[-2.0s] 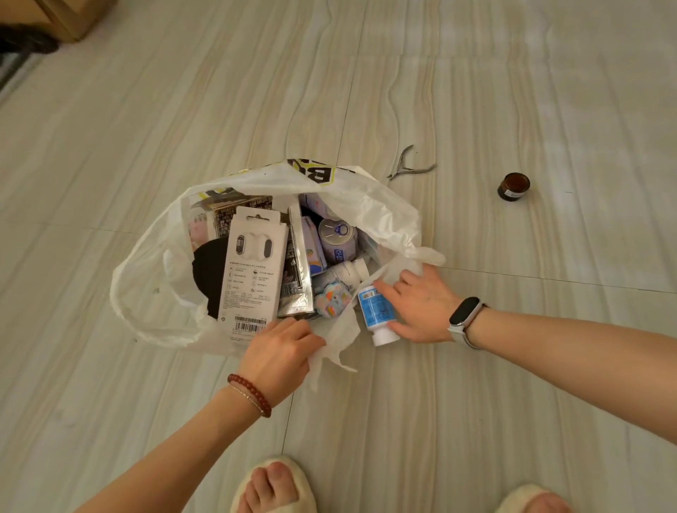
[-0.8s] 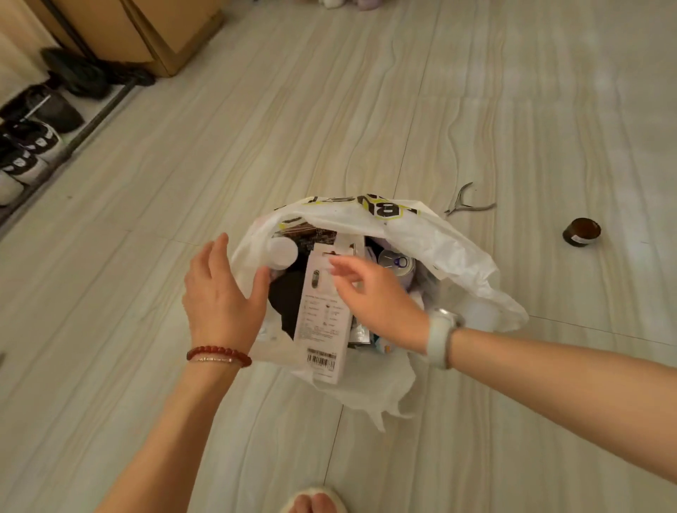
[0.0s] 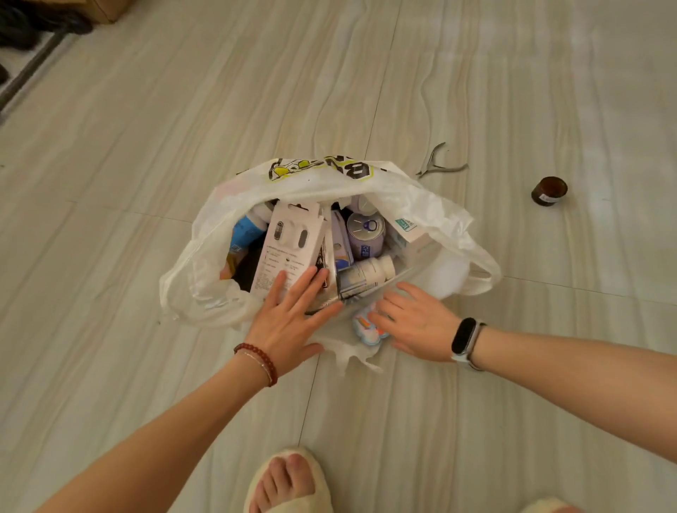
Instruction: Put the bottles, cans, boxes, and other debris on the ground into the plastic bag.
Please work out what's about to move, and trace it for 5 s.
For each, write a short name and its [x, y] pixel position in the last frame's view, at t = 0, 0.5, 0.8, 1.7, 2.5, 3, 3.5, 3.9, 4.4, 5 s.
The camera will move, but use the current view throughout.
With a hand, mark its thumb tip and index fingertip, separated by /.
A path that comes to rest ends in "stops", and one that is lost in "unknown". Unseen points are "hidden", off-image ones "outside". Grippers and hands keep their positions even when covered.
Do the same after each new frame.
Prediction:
white plastic bag: [323, 252] [331, 259] [324, 263] [300, 173] [315, 204] [305, 182] [301, 148] [306, 165] [303, 161] [303, 161]
small blue cartoon case: [369, 327] [369, 327] [369, 327] [369, 327] [369, 327] [369, 327] [369, 327] [369, 327] [354, 368] [413, 171]
left hand: [315, 354]/[332, 304] [271, 285]/[200, 238] [239, 262]/[236, 276] outside/[111, 3] [243, 167]/[202, 117] [270, 227]/[281, 236] [223, 108]/[222, 110] [285, 272]/[286, 246] [357, 388]/[371, 332] [401, 219]/[399, 148]
right hand: [402, 350]/[384, 321] [432, 263]/[460, 223] [431, 232]/[432, 227] outside [398, 111]/[401, 74] [380, 268]/[357, 229] [364, 110]/[353, 110] [402, 225]/[372, 212] [438, 317]/[413, 281] [439, 330]/[419, 304]

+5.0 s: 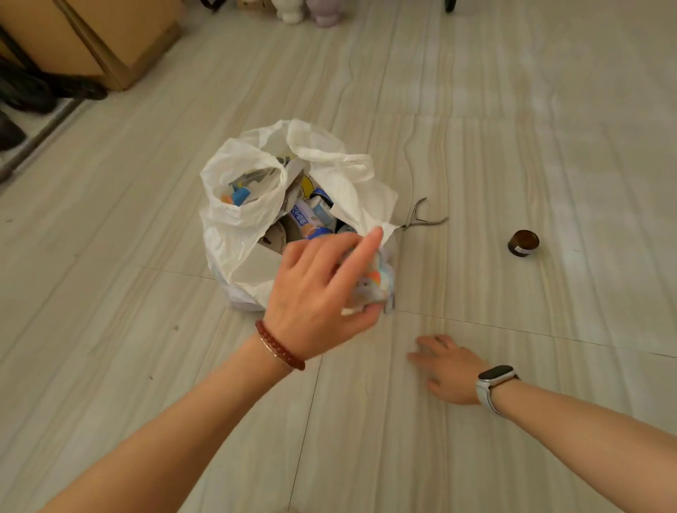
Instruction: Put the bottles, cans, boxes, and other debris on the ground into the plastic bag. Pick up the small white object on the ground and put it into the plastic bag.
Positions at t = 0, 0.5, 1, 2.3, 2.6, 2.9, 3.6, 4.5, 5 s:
metal nippers: [418, 217] [418, 217] [426, 209] [302, 225] hidden hidden hidden hidden hidden
small brown jar: [523, 243] [523, 243] [526, 231] [347, 176] hidden hidden hidden hidden hidden
left hand: [379, 284]/[374, 225] [408, 229]/[406, 198] [432, 223]/[425, 195] [297, 208]/[297, 208] [290, 218]/[292, 201] [248, 236]/[234, 198] unknown
right hand: [427, 376]/[407, 350] [451, 299]/[443, 280] [503, 248]/[521, 215] [335, 190]/[338, 160] [324, 213]/[307, 189] [326, 235]/[311, 204] unknown

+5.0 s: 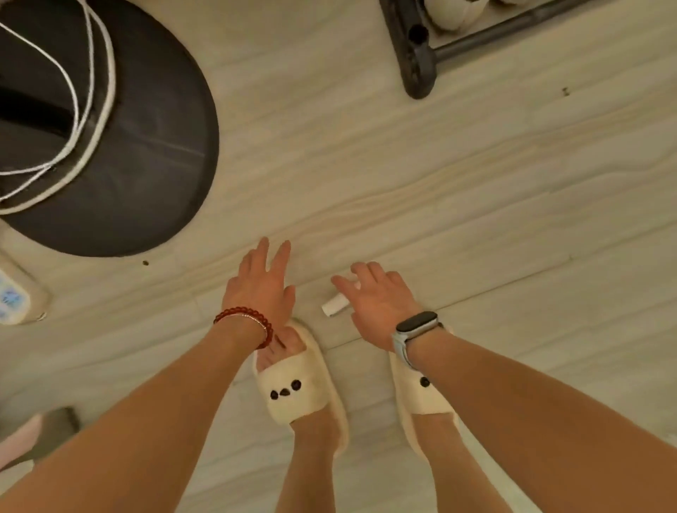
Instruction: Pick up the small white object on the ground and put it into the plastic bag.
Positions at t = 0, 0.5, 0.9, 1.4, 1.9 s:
small white stick-shaped object: [341, 301] [381, 278] outside hidden outside
left hand: [291, 279]/[284, 235] [305, 270]/[308, 229] unknown
right hand: [361, 308]/[337, 275] [383, 280]/[385, 263] unknown

